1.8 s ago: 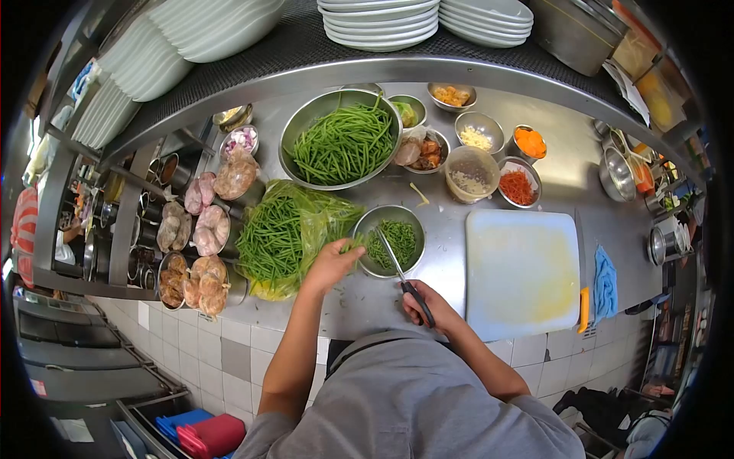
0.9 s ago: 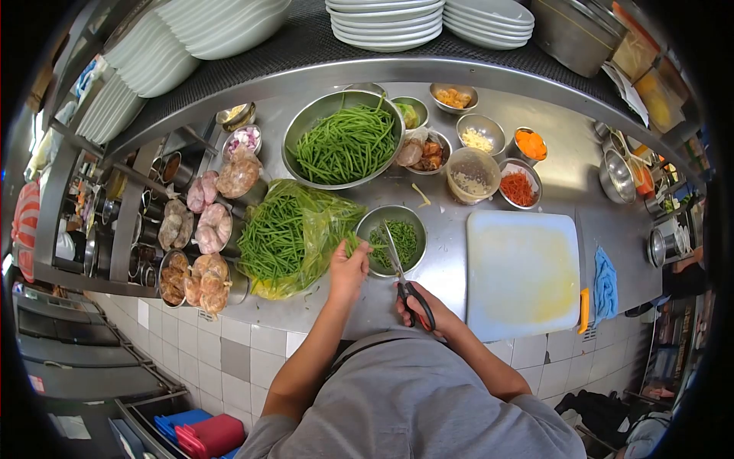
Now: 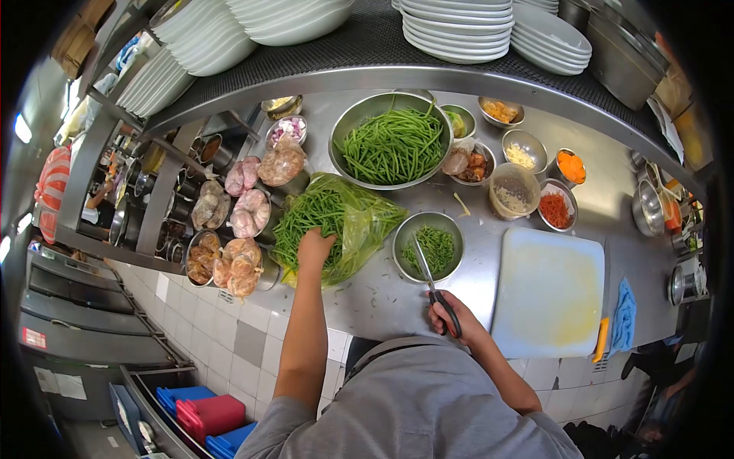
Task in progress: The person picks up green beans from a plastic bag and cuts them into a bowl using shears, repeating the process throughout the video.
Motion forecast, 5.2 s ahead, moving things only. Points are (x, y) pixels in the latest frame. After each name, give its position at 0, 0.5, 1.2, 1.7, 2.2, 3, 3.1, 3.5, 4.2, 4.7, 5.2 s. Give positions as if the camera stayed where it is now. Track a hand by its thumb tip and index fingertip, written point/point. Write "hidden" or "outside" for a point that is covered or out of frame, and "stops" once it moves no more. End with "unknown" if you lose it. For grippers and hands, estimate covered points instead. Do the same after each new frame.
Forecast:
black-handled kitchen shears: (432, 287) (421, 287) (437, 288) (434, 290) (435, 289) (433, 288) (433, 289) (418, 293) (434, 291) (433, 289) (436, 285)
handful of green beans: (326, 233) (316, 239) (399, 252) (396, 246) (374, 264) (325, 227) (316, 231) (332, 252) (390, 256) (385, 240) (396, 247)
left hand: (334, 234)/(321, 234) (324, 238)/(325, 240) (399, 263)/(400, 258) (400, 249)/(399, 242) (374, 246)/(375, 244) (335, 227)/(328, 228) (324, 231)/(316, 238) (346, 256)/(342, 256) (393, 266)/(388, 258) (394, 238)/(392, 236) (408, 248)/(404, 243)
right hand: (434, 300)/(427, 294) (423, 305)/(419, 290) (434, 302)/(432, 295) (436, 305)/(426, 296) (436, 302)/(430, 298) (435, 302)/(429, 295) (435, 304)/(429, 296) (418, 314)/(416, 298) (429, 308)/(432, 294) (434, 304)/(426, 295) (438, 299)/(426, 292)

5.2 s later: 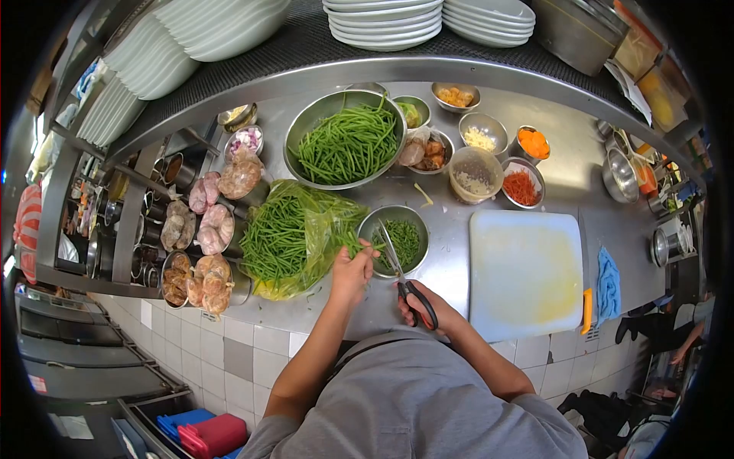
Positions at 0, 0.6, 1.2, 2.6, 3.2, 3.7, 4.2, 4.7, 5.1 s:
handful of green beans: (357, 246) (332, 163) hidden hidden hidden hidden hidden hidden hidden
handful of green beans: hidden hidden hidden hidden (250, 225) (327, 239) (344, 235) (357, 239) (373, 250)
left hand: (369, 245)/(365, 241) (339, 159)/(340, 162) (306, 237)/(298, 226) (265, 218)/(265, 222) (238, 213)/(245, 208) (329, 232)/(332, 220) (348, 243)/(351, 225) (355, 244)/(361, 239) (371, 250)/(372, 256)
right hand: (406, 292)/(394, 286) (409, 288)/(403, 285) (413, 289)/(409, 285) (404, 295)/(403, 282) (405, 292)/(402, 283) (395, 303)/(398, 278) (401, 303)/(404, 279) (403, 301)/(406, 280) (411, 298)/(415, 282)

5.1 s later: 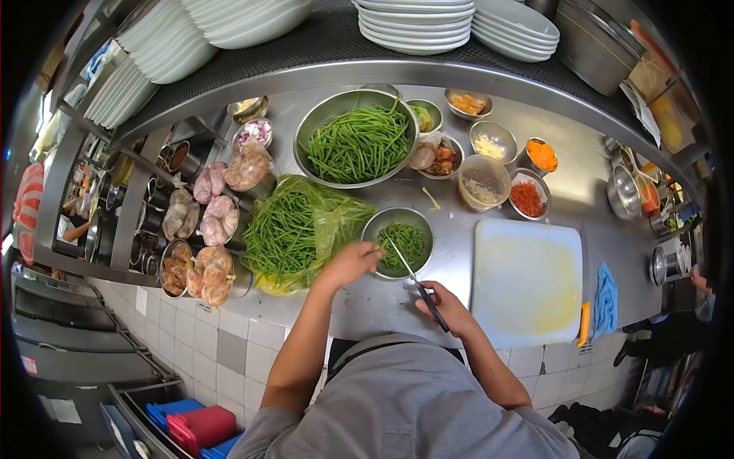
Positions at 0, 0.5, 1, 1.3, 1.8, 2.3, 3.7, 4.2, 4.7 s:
handful of green beans: (380, 251) (381, 255) (379, 253) (378, 252) (379, 254) (372, 247) (388, 222) (389, 226) (377, 219)
left hand: (378, 252)/(378, 257) (382, 256)/(387, 257) (381, 254)/(376, 259) (382, 253)/(378, 254) (381, 254)/(374, 254) (372, 251)/(375, 247) (394, 214)/(395, 211) (396, 220)/(399, 217) (383, 212)/(386, 209)
right hand: (415, 301)/(419, 285) (413, 301)/(417, 284) (413, 307)/(418, 289) (412, 303)/(420, 283) (412, 306)/(420, 285) (418, 302)/(422, 289) (432, 306)/(441, 286) (436, 302)/(438, 285) (428, 307)/(436, 286)

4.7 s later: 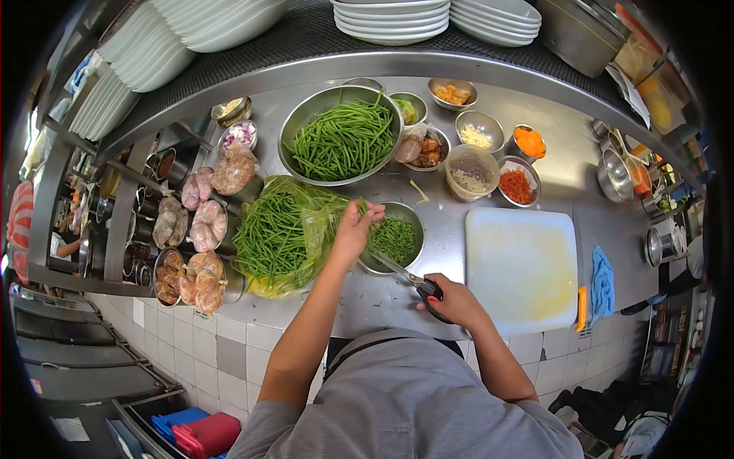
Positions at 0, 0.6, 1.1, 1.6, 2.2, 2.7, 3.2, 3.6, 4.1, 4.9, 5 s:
black-handled kitchen shears: (415, 280) (419, 275) (413, 275) (401, 274) (406, 277) (404, 275) (407, 270) (408, 275) (413, 278) stops
handful of green beans: hidden hidden hidden hidden hidden (263, 223) (365, 238) (372, 263) (370, 251) (352, 239) (354, 236)
left hand: (371, 207)/(373, 204) (353, 195)/(356, 187) (282, 183)/(279, 177) (304, 257)/(302, 245) (297, 238)/(291, 232) (264, 220)/(269, 221) (366, 241)/(370, 239) (374, 251)/(377, 241) (366, 255)/(370, 247) (349, 231)/(354, 226) (353, 231)/(358, 228)
right hand: (422, 300)/(429, 279) (432, 295)/(433, 277) (428, 295)/(427, 276) (405, 298)/(410, 272) (410, 301)/(415, 275) (407, 299)/(412, 273) (403, 297)/(411, 266) (403, 296)/(409, 273) (411, 301)/(416, 277) (417, 308)/(420, 281) (420, 305)/(424, 277)

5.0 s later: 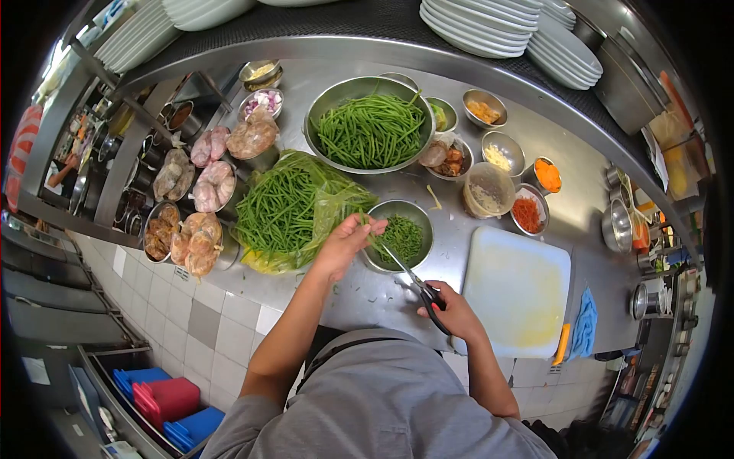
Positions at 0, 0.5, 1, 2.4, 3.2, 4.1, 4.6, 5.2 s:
handful of green beans: (369, 228) (386, 229) (378, 218) hidden hidden hidden hidden hidden
handful of green beans: hidden hidden hidden hidden (271, 197) (365, 222) (370, 233) (379, 230)
left hand: (370, 223)/(375, 220) (387, 230)/(393, 230) (377, 213)/(383, 210) (294, 196)/(286, 183) (277, 197)/(284, 192) (358, 239)/(372, 230) (362, 246)/(377, 238) (379, 240)/(383, 238)
right hand: (419, 310)/(427, 282) (434, 300)/(439, 275) (446, 300)/(447, 277) (438, 300)/(435, 279) (424, 296)/(424, 273) (407, 295)/(417, 268) (407, 300)/(415, 270) (408, 297)/(414, 273)

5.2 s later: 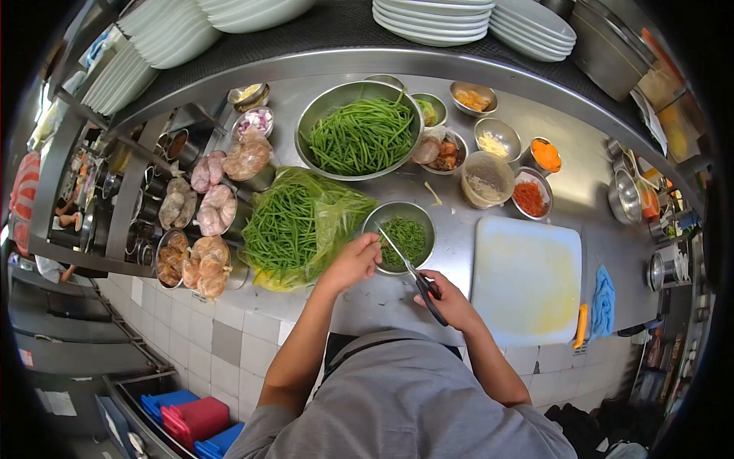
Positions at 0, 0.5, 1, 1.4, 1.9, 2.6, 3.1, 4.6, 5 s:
black-handled kitchen shears: (417, 277) (422, 278) (427, 282) (422, 279) (427, 275) (429, 274) (429, 274) (405, 283) (404, 296)
handful of green beans: (377, 234) (378, 242) (358, 228) (365, 229) (370, 224) (382, 222) (388, 225) hidden hidden
left hand: (378, 245)/(383, 241) (376, 248)/(380, 243) (362, 235)/(369, 231) (365, 226)/(370, 222) (371, 217)/(375, 214) (389, 222)/(391, 219) (395, 226)/(398, 225) (252, 238)/(248, 235) (291, 236)/(287, 229)
right hand: (413, 297)/(418, 273) (419, 297)/(423, 274) (424, 300)/(428, 281) (432, 301)/(436, 275) (437, 297)/(444, 271) (436, 296)/(445, 269) (440, 293)/(445, 270) (425, 297)/(414, 276) (420, 310)/(411, 289)

